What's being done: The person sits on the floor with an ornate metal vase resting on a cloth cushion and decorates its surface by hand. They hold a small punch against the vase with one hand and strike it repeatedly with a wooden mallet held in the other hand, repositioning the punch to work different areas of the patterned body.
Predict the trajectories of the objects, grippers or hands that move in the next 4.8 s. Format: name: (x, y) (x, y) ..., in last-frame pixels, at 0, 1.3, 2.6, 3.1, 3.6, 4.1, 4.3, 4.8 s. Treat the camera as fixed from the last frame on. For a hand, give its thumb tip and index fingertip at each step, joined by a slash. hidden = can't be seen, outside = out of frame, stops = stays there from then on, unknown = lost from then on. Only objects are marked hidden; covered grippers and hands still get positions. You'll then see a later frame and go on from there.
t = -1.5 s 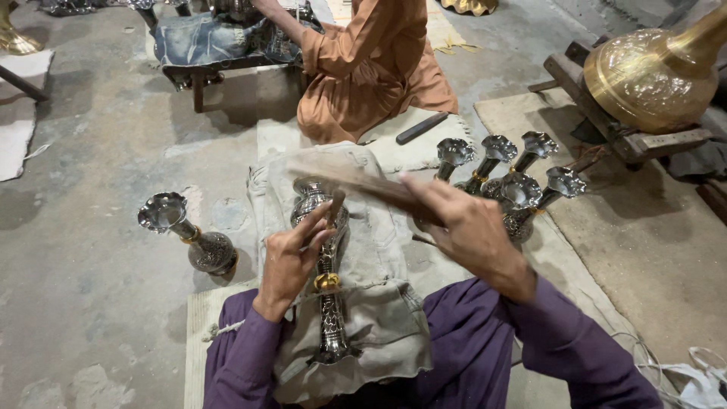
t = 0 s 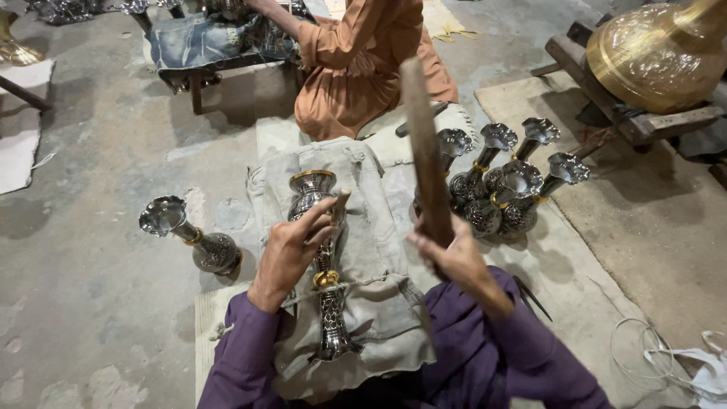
wooden mallet stick: (427, 165) (371, 197) (375, 188) (379, 181) (364, 162) (353, 155) (343, 155) (360, 172)
small engraving punch: (340, 204) (324, 212) (328, 208) (330, 207) (330, 206) (330, 205) (330, 205) (298, 217)
left hand: (333, 230)/(332, 195) (325, 230)/(317, 201) (328, 228)/(319, 200) (330, 229)/(320, 201) (329, 229)/(320, 201) (329, 231)/(321, 201) (330, 230)/(322, 200) (308, 221)/(291, 200)
right hand: (413, 239)/(420, 235) (417, 227)/(408, 186) (434, 212)/(422, 172) (431, 215)/(427, 176) (415, 214)/(411, 173) (416, 210)/(398, 170) (409, 210)/(396, 167) (416, 227)/(406, 193)

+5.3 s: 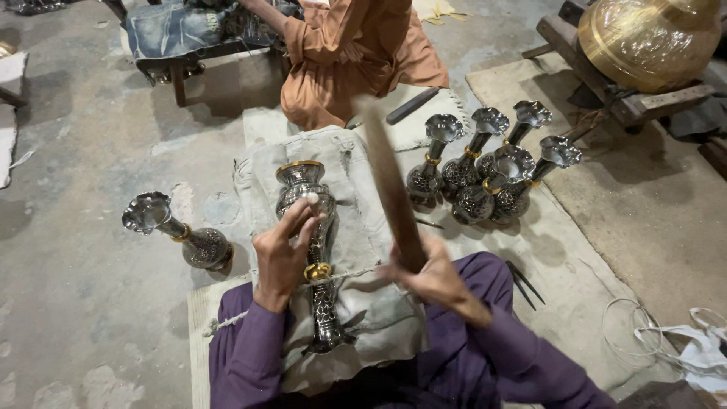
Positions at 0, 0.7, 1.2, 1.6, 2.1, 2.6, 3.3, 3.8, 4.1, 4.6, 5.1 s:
wooden mallet stick: (392, 195) (332, 210) (339, 196) (342, 191) (349, 182) (343, 164) (325, 167) (335, 184) (341, 185) (396, 159) (449, 220)
small engraving punch: (312, 203) (303, 234) (310, 219) (311, 213) (314, 205) (317, 203) (316, 206) (313, 212) (318, 210) (339, 199) (293, 200)
left hand: (316, 217)/(307, 192) (314, 217)/(308, 202) (314, 218)/(307, 200) (314, 216)/(303, 193) (315, 219)/(305, 196) (316, 218)/(308, 195) (314, 220)/(307, 197) (313, 222)/(305, 201) (317, 221)/(312, 200) (328, 220)/(332, 189) (303, 215)/(286, 190)
right hand: (382, 273)/(393, 257) (402, 208)/(388, 179) (400, 217)/(387, 172) (400, 202)/(388, 162) (402, 209)/(391, 156) (395, 197)/(388, 155) (389, 191)/(376, 150) (403, 197)/(384, 160) (404, 195)/(391, 164) (416, 197)/(416, 174) (385, 288)/(395, 269)

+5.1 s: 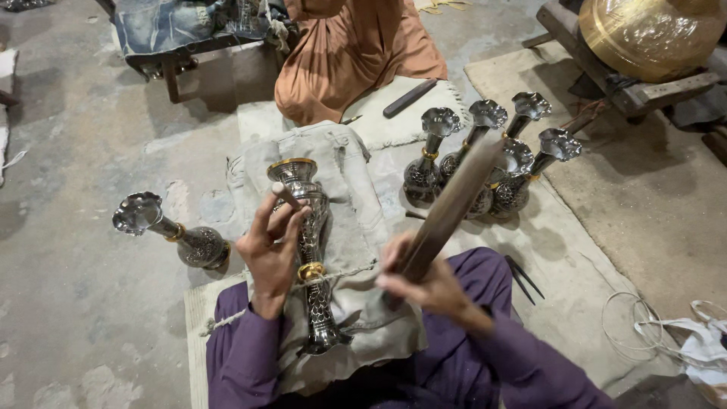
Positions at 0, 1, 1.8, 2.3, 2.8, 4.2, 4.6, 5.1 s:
wooden mallet stick: (445, 216) (363, 201) (389, 180) (379, 180) (359, 176) (350, 178) (337, 177) (390, 145)
small engraving punch: (287, 198) (289, 236) (294, 206) (296, 207) (296, 201) (300, 204) (306, 205) (323, 194)
left hand: (298, 213)/(279, 188) (306, 215)/(288, 200) (307, 212)/(286, 196) (306, 212)/(286, 195) (308, 212)/(288, 192) (312, 214)/(292, 196) (311, 213)/(297, 195) (319, 211)/(315, 183)
right hand: (382, 286)/(391, 266) (402, 193)/(368, 176) (417, 181)/(395, 150) (414, 180)/(398, 146) (395, 189)/(385, 140) (400, 177)/(374, 148) (389, 185)/(378, 150) (418, 188)/(416, 144)

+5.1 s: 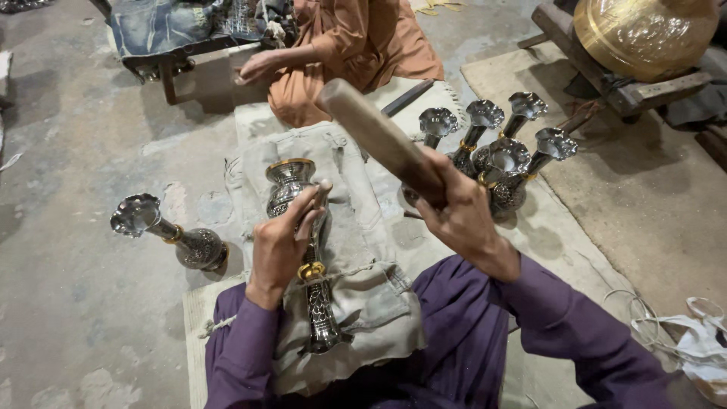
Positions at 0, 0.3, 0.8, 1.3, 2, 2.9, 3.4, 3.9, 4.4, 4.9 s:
wooden mallet stick: (389, 145) (421, 181) (404, 206) (385, 206) (413, 178) (426, 206) (400, 208) (404, 208) (417, 213) (428, 212)
small engraving punch: (321, 194) (242, 189) (300, 170) (335, 183) (334, 179) (336, 183) (336, 186) (340, 186) stops
left hand: (318, 211)/(313, 184) (267, 199)/(239, 176) (303, 197)/(297, 148) (318, 203)/(335, 173) (319, 204)/(330, 170) (316, 205)/(335, 173) (315, 205)/(339, 176) (317, 206)/(341, 176) stops
right hand: (416, 188)/(414, 144) (425, 236)/(422, 212) (398, 261)/(402, 241) (404, 246)/(408, 203) (435, 227)/(440, 174) (432, 241)/(440, 197) (431, 241)/(432, 204) (430, 252)/(432, 206) (429, 246)/(440, 208) (425, 248)/(445, 208)

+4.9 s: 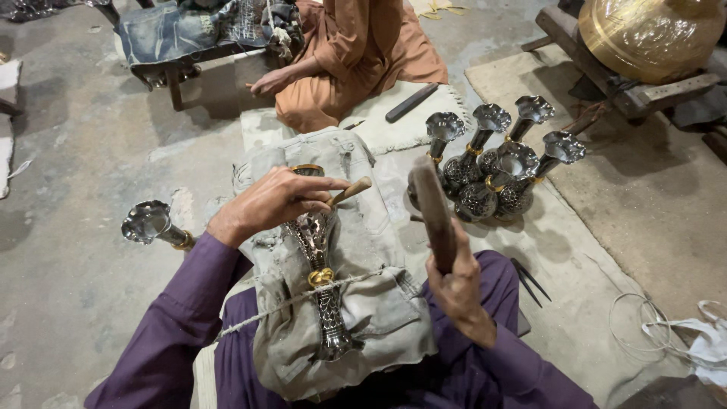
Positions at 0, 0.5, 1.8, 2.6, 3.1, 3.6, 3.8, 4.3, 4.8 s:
wooden mallet stick: (436, 216) (402, 222) (454, 223) (441, 206) (415, 223) (428, 229) (417, 229) (430, 237) (445, 244)
small engraving punch: (351, 191) (360, 198) (354, 191) (359, 194) (359, 198) (360, 201) (359, 203) (361, 206) (361, 209)
left hand: (330, 211)/(352, 180) (332, 209)/(357, 189) (332, 213)/(350, 185) (339, 216)/(355, 186) (335, 214)/(356, 189) (337, 219)/(357, 193) stops
right hand: (433, 252)/(453, 212) (429, 252)/(421, 210) (428, 273)/(438, 247) (429, 251)/(452, 209) (435, 267)/(442, 223) (433, 270)/(448, 232) (431, 274)/(443, 235) (428, 273)/(444, 236) (428, 273)/(450, 237)

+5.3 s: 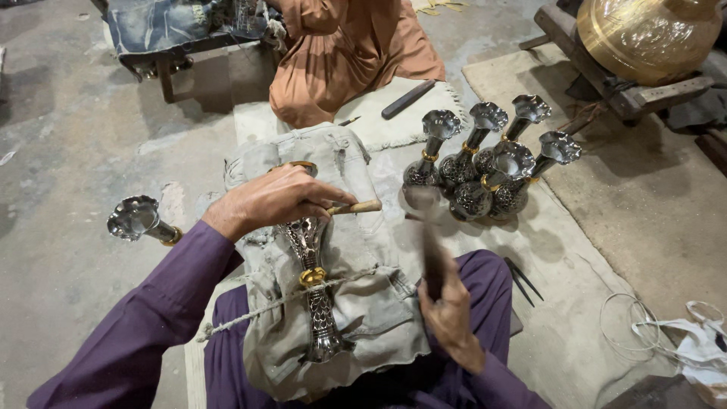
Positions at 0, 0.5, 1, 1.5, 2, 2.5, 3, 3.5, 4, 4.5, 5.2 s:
wooden mallet stick: (431, 248) (414, 242) (424, 227) (375, 187) (382, 176) (381, 170) (401, 172) (426, 210) (370, 189) (347, 174) (348, 159)
small engraving punch: (357, 208) (356, 206) (297, 180) (286, 200) (291, 209) (295, 200) (303, 190) (290, 198) (304, 203) stops
left hand: (329, 221)/(353, 198) (327, 220)/(354, 196) (313, 203)/(304, 167) (300, 208)/(276, 186) (301, 211)/(283, 196) (307, 208)/(288, 191) (309, 205)/(292, 182) (303, 220)/(284, 182) (309, 218)/(296, 189) stops
right hand: (421, 276)/(440, 242) (422, 287)/(436, 246) (432, 274)/(442, 228) (422, 219)/(405, 178) (406, 183)/(375, 159) (409, 166)/(368, 146) (444, 180)/(411, 147) (383, 280)/(382, 251) (427, 209)/(400, 172) (411, 192)/(389, 153) (410, 187)/(389, 144)

